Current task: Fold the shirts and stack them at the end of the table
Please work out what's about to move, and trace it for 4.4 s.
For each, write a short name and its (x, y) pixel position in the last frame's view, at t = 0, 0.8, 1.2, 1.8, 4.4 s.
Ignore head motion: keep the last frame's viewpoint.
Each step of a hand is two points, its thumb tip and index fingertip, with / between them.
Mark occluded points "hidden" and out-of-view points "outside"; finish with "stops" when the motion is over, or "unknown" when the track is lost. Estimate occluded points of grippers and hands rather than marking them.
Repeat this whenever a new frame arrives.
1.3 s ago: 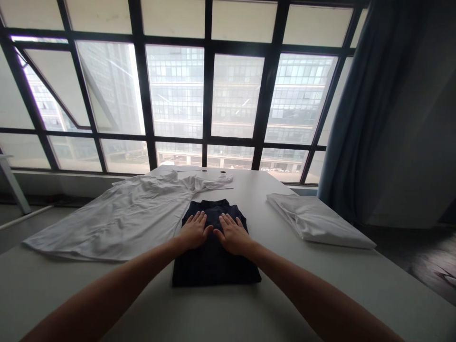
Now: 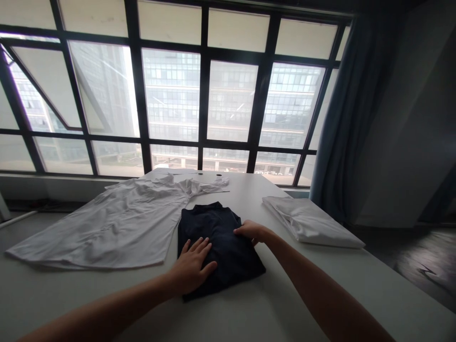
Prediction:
folded navy shirt: (217, 245) (235, 238) (254, 214) hidden (310, 219)
white button-up shirt: (118, 223) (118, 223) (118, 223) (118, 223) (195, 238)
left hand: (217, 264)/(216, 246) (197, 224)/(192, 218) (194, 227)/(192, 221) (194, 228)/(192, 221) (246, 302)/(228, 305)
right hand: (235, 232)/(237, 233) (252, 217)/(252, 214) (262, 184)/(264, 182) unknown

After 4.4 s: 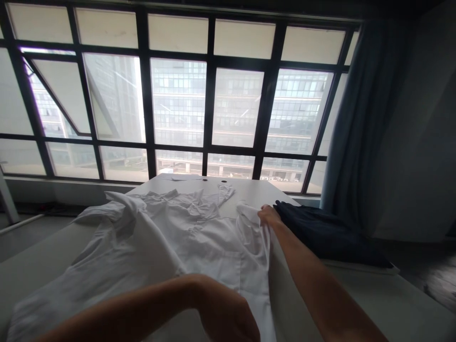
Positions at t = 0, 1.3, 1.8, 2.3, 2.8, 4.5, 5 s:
white button-up shirt: (199, 261) (205, 268) (213, 262) (212, 264) (209, 258) (214, 262) (215, 262)
right hand: (260, 213)/(261, 212) (244, 210)/(247, 214) (254, 232)/(248, 219) (265, 235)/(254, 224) (257, 226)/(259, 218) (284, 252)/(269, 243) (285, 262)/(277, 255)

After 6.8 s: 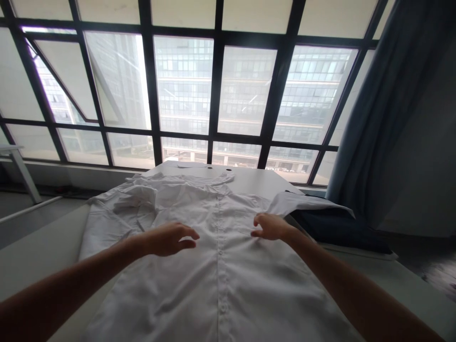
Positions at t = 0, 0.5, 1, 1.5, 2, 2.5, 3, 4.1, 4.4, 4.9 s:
left hand: (195, 242)/(194, 238) (213, 227)/(214, 227) (218, 228)/(217, 232) (224, 224)/(217, 229) stops
right hand: (253, 234)/(255, 228) (217, 228)/(222, 231) (218, 223)/(222, 224) (220, 224)/(219, 227) (219, 225)/(220, 229) (219, 228)/(219, 230) (220, 225)/(223, 233) (220, 213)/(226, 216) (219, 215)/(224, 217) (223, 209)/(223, 210)

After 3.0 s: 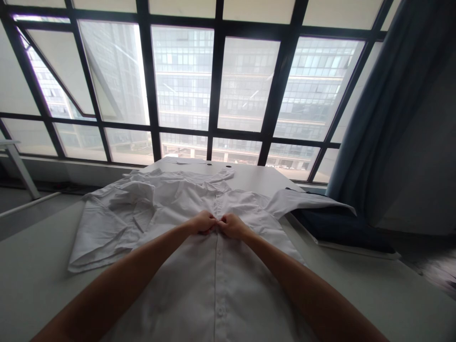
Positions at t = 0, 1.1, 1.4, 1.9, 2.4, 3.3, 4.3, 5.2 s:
right hand: (218, 223)/(222, 231) (219, 210)/(224, 214) (218, 213)/(223, 214) (222, 206)/(221, 208) (223, 208)/(220, 210) (221, 208)/(221, 210) (223, 206)/(222, 208) (224, 206)/(224, 209)

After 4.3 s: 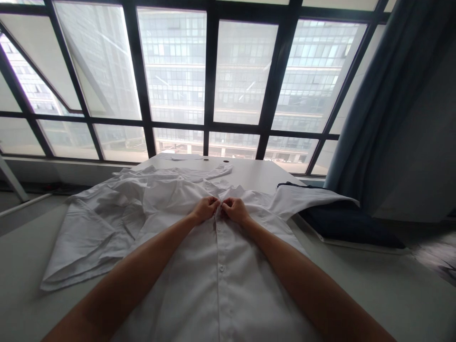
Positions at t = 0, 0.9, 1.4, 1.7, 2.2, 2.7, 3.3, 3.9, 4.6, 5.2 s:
white button-up shirt: (220, 261) (219, 262) (223, 271) (224, 256) (224, 249) (225, 253) (228, 255) (227, 249) stops
left hand: (221, 202)/(220, 206) (216, 204)/(216, 205) (218, 223)/(216, 217) (207, 192)/(214, 190) (203, 188)/(208, 189) (205, 189)/(205, 190) (206, 189)/(206, 190) (210, 195)/(209, 190) (206, 185)/(205, 190) (207, 185)/(206, 189)
right hand: (221, 204)/(220, 206) (222, 204)/(221, 207) (229, 218)/(235, 217) (226, 196)/(228, 197) (222, 199)/(222, 197) (221, 204)/(212, 198) (222, 203)/(217, 193) (229, 191)/(234, 192) (236, 189)/(237, 184) (237, 186)/(237, 190)

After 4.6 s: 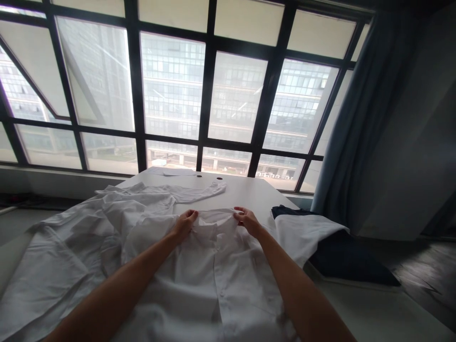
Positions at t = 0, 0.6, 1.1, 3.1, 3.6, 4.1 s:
white button-up shirt: (221, 287) (221, 292) stops
left hand: (200, 212)/(199, 217) (202, 213)/(201, 215) (203, 216)/(202, 211) (203, 221)/(203, 214) (202, 228)/(203, 211) (201, 220)/(205, 209)
right hand: (232, 215)/(233, 210) (233, 213)/(233, 218) (231, 213)/(234, 218) (232, 211)/(234, 220) (231, 213)/(233, 219) (235, 212)/(236, 211)

